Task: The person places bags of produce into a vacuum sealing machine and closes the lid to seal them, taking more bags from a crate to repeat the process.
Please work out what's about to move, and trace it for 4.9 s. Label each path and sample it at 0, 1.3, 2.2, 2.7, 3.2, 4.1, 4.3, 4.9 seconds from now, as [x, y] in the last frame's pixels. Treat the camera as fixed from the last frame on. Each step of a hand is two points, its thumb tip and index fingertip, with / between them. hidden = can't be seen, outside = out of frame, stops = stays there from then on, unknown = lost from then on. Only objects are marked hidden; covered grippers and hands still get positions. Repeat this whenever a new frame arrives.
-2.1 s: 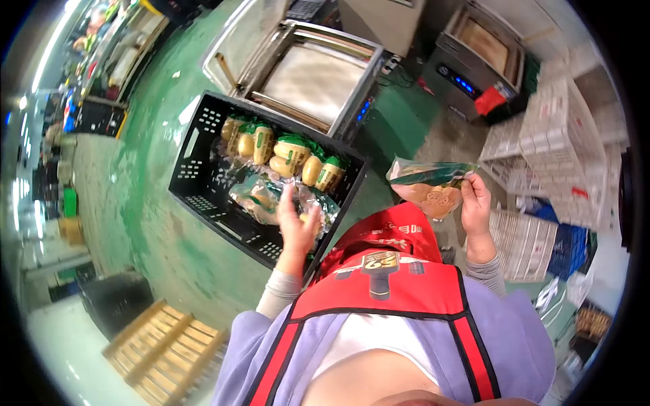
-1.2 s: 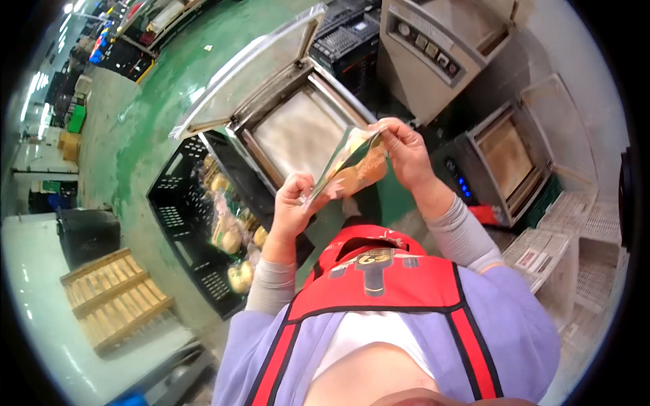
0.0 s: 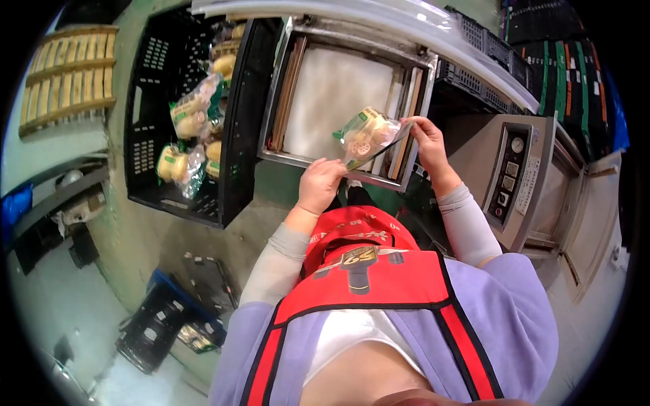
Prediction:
clear and green bag of lotus root: [369, 136] [324, 115] [316, 115] [321, 113] [320, 116] [329, 113] [327, 107] [322, 109]
left hand: [343, 174]/[344, 169] [306, 142]/[306, 145] [317, 137]/[316, 137] [319, 135]/[317, 127] [319, 138]/[316, 127] [318, 135]/[313, 123] [308, 132]/[306, 127] [287, 127]/[293, 131]
right hand: [412, 124]/[405, 122] [304, 70]/[307, 71] [290, 64]/[293, 64] [305, 68]/[302, 63] [299, 72]/[297, 73] [300, 89]/[306, 88] [311, 80]/[313, 84] [300, 74]/[306, 76]

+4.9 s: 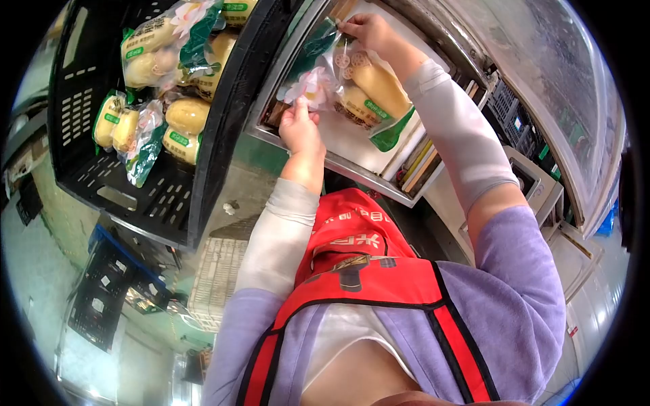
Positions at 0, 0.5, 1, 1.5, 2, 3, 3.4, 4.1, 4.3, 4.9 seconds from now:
clear and green bag of lotus root: [355, 85] [352, 83] [350, 99] [360, 81] [361, 80] [361, 77] [354, 80] [348, 81] [356, 87] [356, 87]
clear vacuum sealer lid with red stripe: [541, 86] [541, 86] [541, 86] [541, 86] [541, 86] [541, 86] [541, 86] [541, 86] [541, 86] [488, 23]
left hand: [299, 97]/[305, 104] [293, 110]/[292, 113] [349, 100]/[324, 68] [288, 101]/[276, 90] [285, 114]/[270, 102] [284, 114]/[268, 105] [290, 121]/[278, 111] [287, 131]/[274, 110] [285, 164]/[270, 141] [220, 155]/[158, 108]
right hand: [339, 27]/[342, 31] [334, 23]/[338, 23] [327, 50]/[328, 35] [316, 77]/[308, 61] [308, 88]/[296, 67] [309, 96]/[292, 72] [326, 85]/[329, 60] [371, 107]/[381, 77] [443, 173]/[463, 150] [590, 159]/[597, 120]

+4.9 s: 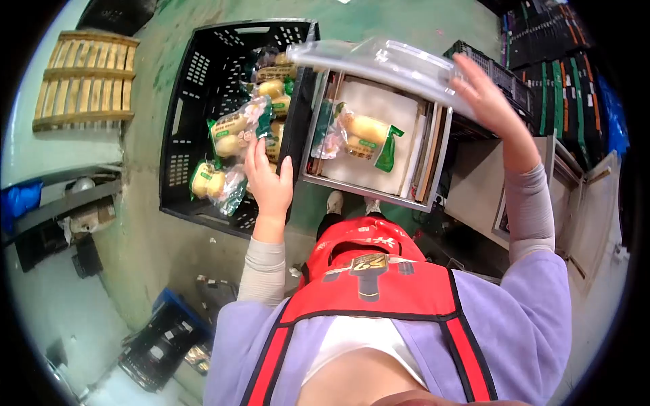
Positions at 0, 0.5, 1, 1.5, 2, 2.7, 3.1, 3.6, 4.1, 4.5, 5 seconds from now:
clear vacuum sealer lid with red stripe: [386, 66] [393, 80] [391, 101] [386, 123] [381, 127] stops
left hand: [286, 159]/[263, 140] [316, 78]/[295, 57] [353, 111]/[324, 103] [342, 175]/[326, 150] [338, 186]/[324, 161] [336, 189]/[324, 162] [338, 190]/[324, 162] [338, 189]/[326, 162] [338, 187]/[325, 159] [284, 162]/[278, 147] [249, 103]/[246, 92]
right hand: [456, 82]/[459, 58] [457, 94]/[462, 76] [447, 113]/[457, 99] [428, 162]/[440, 150] [415, 171]/[428, 160] [412, 174]/[425, 161] [412, 174]/[425, 161] [412, 174]/[425, 160] [410, 173]/[424, 160] [429, 183]/[436, 173] [386, 250]/[384, 248]

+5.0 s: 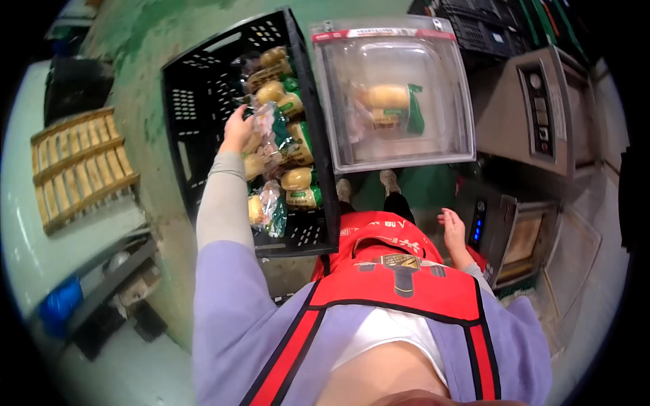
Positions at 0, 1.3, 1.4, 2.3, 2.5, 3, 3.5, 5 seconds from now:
clear and green bag of lotus root: [262, 139] [307, 237] [397, 270] [546, 279] [548, 266] [535, 255] [519, 256] [511, 256]
left hand: [252, 116]/[244, 107] [166, 223]/[177, 222] [222, 221]/[230, 219] [568, 251]/[565, 252] [572, 246]/[569, 248] [554, 247]/[551, 247] [534, 256]/[532, 255] [522, 264]/[520, 260]
right hand: [446, 212]/[442, 210] [415, 250]/[415, 242] [505, 264]/[501, 250] [546, 301]/[544, 298] [540, 295]/[539, 293] [521, 274]/[521, 270] [508, 273]/[508, 269] [507, 267]/[505, 263]

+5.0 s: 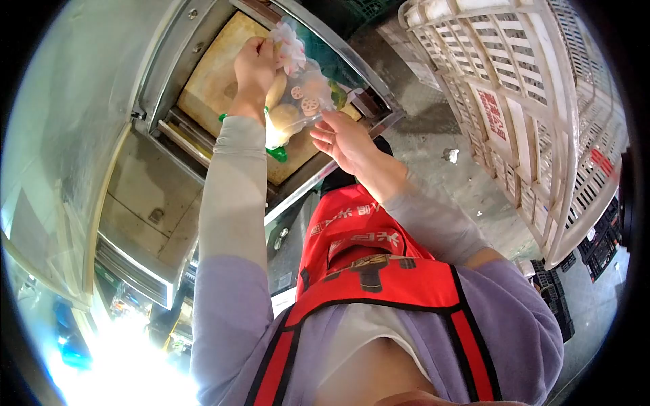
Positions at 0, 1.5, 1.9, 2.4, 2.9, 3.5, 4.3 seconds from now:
clear and green bag of lotus root: [295, 94] [288, 89] [292, 86] [285, 83] [290, 83] [290, 83] [285, 89]
right hand: [324, 112]/[321, 115] [325, 104]/[318, 109] [336, 93]/[333, 99] [289, 106]/[293, 76] [346, 80]/[346, 58] [332, 100]/[330, 77] [349, 107]/[359, 88]

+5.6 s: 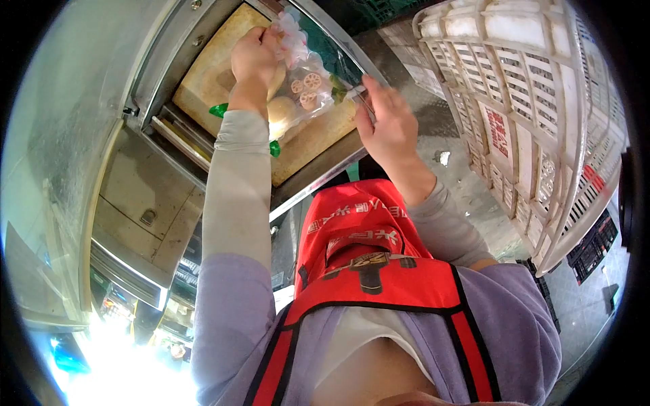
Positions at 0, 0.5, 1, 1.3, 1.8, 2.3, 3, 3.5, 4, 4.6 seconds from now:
clear vacuum sealer lid with yellow sticker: [64, 137] [64, 137] [64, 137] [64, 137] [64, 137] [64, 137] [64, 137] [134, 116] [225, 111] [244, 96]
left hand: [274, 27]/[275, 38] [273, 26]/[273, 38] [274, 26]/[275, 34] [276, 25]/[276, 35] [270, 36]/[272, 42] [273, 33]/[270, 44] [259, 52]/[250, 46] [84, 380]/[59, 353] [243, 260]/[193, 243] unknown
right hand: [360, 108]/[370, 78] [344, 109]/[341, 85] [349, 107]/[345, 85] [351, 109]/[350, 87] [356, 113]/[349, 97] [352, 107]/[354, 108] unknown

